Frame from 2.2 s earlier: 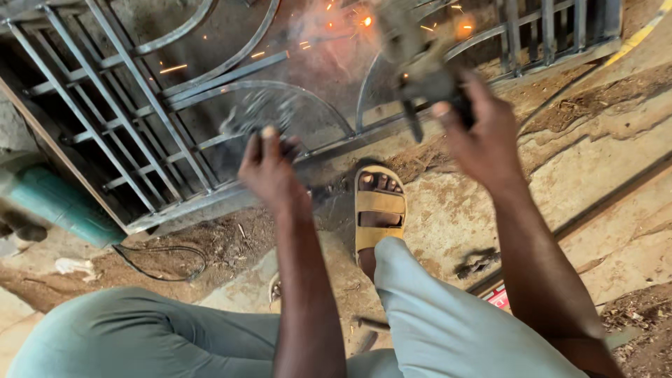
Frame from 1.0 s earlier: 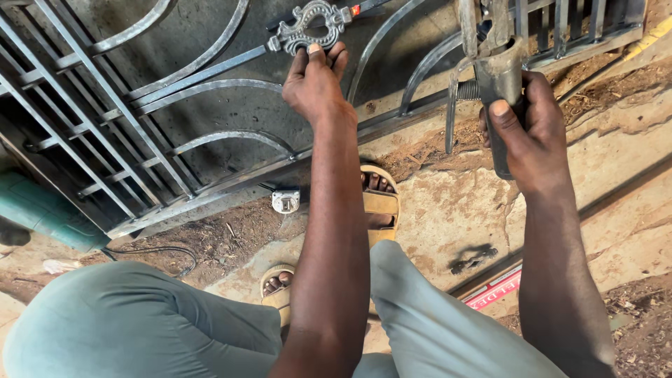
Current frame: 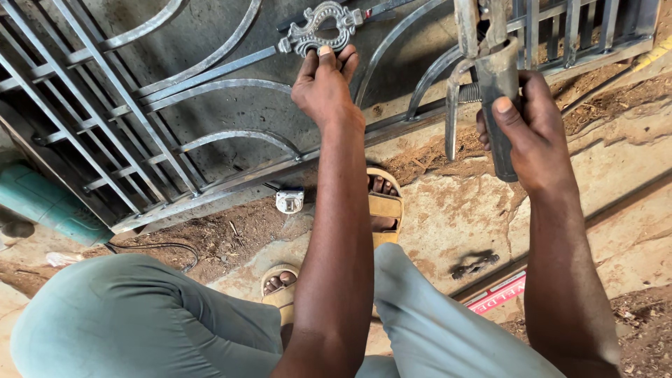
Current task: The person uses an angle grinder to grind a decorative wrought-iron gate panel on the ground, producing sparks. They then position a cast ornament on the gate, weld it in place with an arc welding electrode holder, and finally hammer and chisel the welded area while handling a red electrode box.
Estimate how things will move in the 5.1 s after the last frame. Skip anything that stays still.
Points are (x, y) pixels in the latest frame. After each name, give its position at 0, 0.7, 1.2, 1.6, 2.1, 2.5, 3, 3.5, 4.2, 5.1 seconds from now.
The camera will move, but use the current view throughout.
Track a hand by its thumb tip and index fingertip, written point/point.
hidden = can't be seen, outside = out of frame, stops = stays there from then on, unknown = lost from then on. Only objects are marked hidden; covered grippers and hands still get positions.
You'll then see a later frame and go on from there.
cast metal ornament: (321, 28) (323, 30) (325, 28) (325, 27) (174, 131) (114, 137) (100, 139) (105, 172) (110, 179) (122, 172)
welding electrode holder: (494, 68) (454, 62) (448, 47) (436, 43) (441, 99) outside outside (352, 102) (314, 87) (315, 101)
left hand: (325, 50)/(328, 47) (325, 49)/(325, 45) (326, 50)/(322, 45) (326, 48)/(322, 43) (190, 137)/(193, 147) (130, 158)/(127, 154) (115, 161)/(109, 151) (121, 193)/(116, 186) (123, 200)/(117, 195) (136, 193)/(128, 187)
right hand: (498, 98)/(493, 83) (436, 137)/(455, 70) (422, 100)/(462, 49) (412, 93)/(444, 42) (429, 171)/(454, 122) outside outside (328, 119)/(343, 111) (290, 114)/(312, 88) (288, 122)/(309, 96)

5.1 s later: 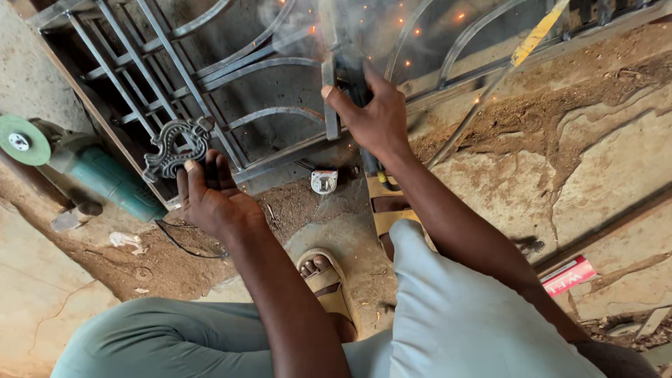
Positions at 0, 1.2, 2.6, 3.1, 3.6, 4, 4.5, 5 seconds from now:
cast metal ornament: (180, 147) (188, 140) (241, 117) (357, 10) stops
welding electrode holder: (349, 73) (355, 91) (411, 59) (516, 69) (508, 66) (500, 63) (460, 47) (438, 36)
left hand: (190, 166)/(183, 161) (204, 159)/(201, 153) (253, 135)/(252, 131) (358, 25)/(349, 27) (356, 25)/(348, 27) (357, 29)/(348, 30) (355, 27)/(345, 30) (356, 31)/(341, 34)
right hand: (324, 92)/(342, 72) (334, 90)/(350, 86) (396, 55)/(407, 35) (508, 89)/(505, 67) (500, 87)/(497, 69) (492, 85)/(492, 63) (435, 77)/(456, 38) (412, 67)/(458, 15)

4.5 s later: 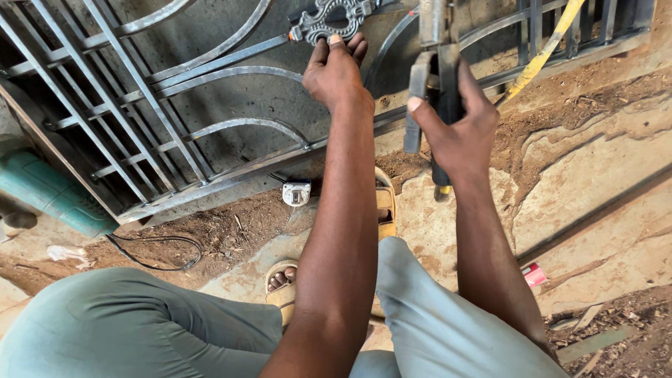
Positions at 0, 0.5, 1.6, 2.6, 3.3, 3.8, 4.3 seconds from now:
welding electrode holder: (440, 71) (418, 56) (412, 54) (407, 55) (407, 55) (408, 54) (428, 52)
left hand: (332, 34)/(320, 34) (333, 38)/(316, 38) (333, 41)/(318, 41) (331, 38)/(318, 36) (332, 30)/(327, 28) (334, 36)/(337, 27) (335, 39)/(325, 32)
right hand: (414, 101)/(436, 61) (391, 87)/(439, 36) (389, 92)/(433, 45) (383, 92)/(428, 44) (378, 90)/(430, 42) (384, 86)/(419, 36) (399, 79)/(440, 34)

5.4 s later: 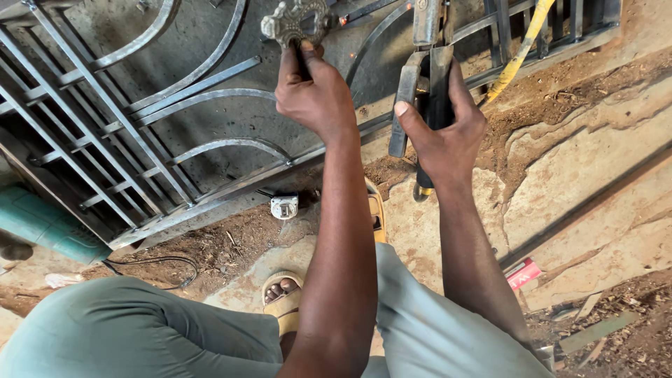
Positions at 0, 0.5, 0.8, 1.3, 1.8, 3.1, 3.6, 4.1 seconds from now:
cast metal ornament: (298, 21) (300, 36) (301, 37) stops
welding electrode holder: (433, 71) (429, 70) (425, 69) (408, 68) (408, 70) (412, 66) (401, 64) (393, 63)
left hand: (306, 49)/(298, 38) (307, 56)/(299, 54) (309, 59)/(297, 58) (309, 60)/(297, 59) (309, 60)/(297, 58) (309, 57)/(304, 53) (308, 61)/(296, 59) (308, 62)/(294, 60)
right hand: (399, 104)/(440, 55) (397, 102)/(438, 51) (395, 103)/(435, 50) (382, 104)/(420, 51) (380, 105)/(419, 51) (383, 100)/(413, 51) (376, 103)/(413, 48) (371, 108)/(413, 58)

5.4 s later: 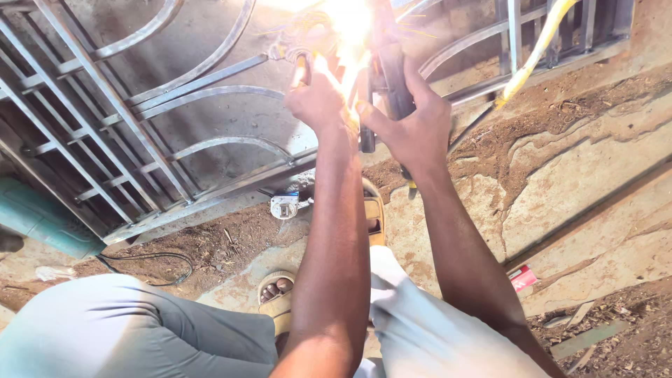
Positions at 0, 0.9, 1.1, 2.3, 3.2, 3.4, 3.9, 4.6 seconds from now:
welding electrode holder: (388, 65) (391, 83) (399, 65) (431, 75) (438, 70) (437, 73) (410, 66) (376, 34)
left hand: (314, 57)/(306, 54) (316, 56)/(318, 47) (320, 55)/(322, 49) (317, 50)/(309, 49) (320, 54)/(314, 53) (319, 51)/(314, 52) (305, 46)/(333, 54) (312, 48)/(337, 51)
right hand: (364, 108)/(404, 54) (363, 113)/(384, 80) (390, 94)/(412, 61) (404, 106)/(439, 54) (411, 103)/(435, 57) (410, 111)/(446, 52) (389, 118)/(419, 45) (361, 91)/(372, 8)

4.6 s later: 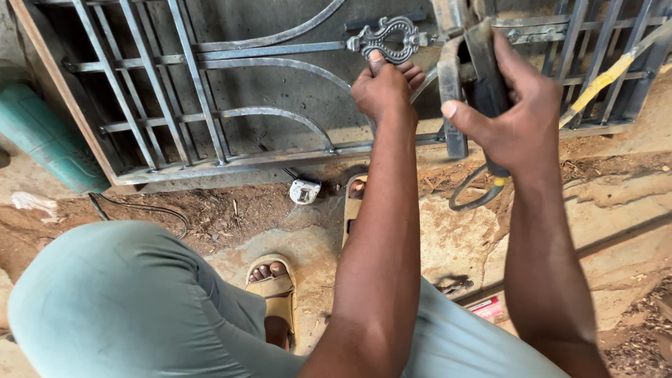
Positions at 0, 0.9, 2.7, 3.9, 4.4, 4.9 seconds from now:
welding electrode holder: (475, 58) (353, 103) (493, 165) (483, 188) (501, 226) (496, 215)
hammer with wooden handle: hidden hidden hidden (93, 116) (332, 272) (304, 233)
left hand: (373, 50)/(394, 60) (329, 149)/(346, 149) unknown
right hand: (449, 103)/(472, 34) (352, 145)/(373, 100) (475, 203)/(495, 166) (456, 216)/(495, 183) (501, 214)/(502, 220) (480, 204)/(506, 225)

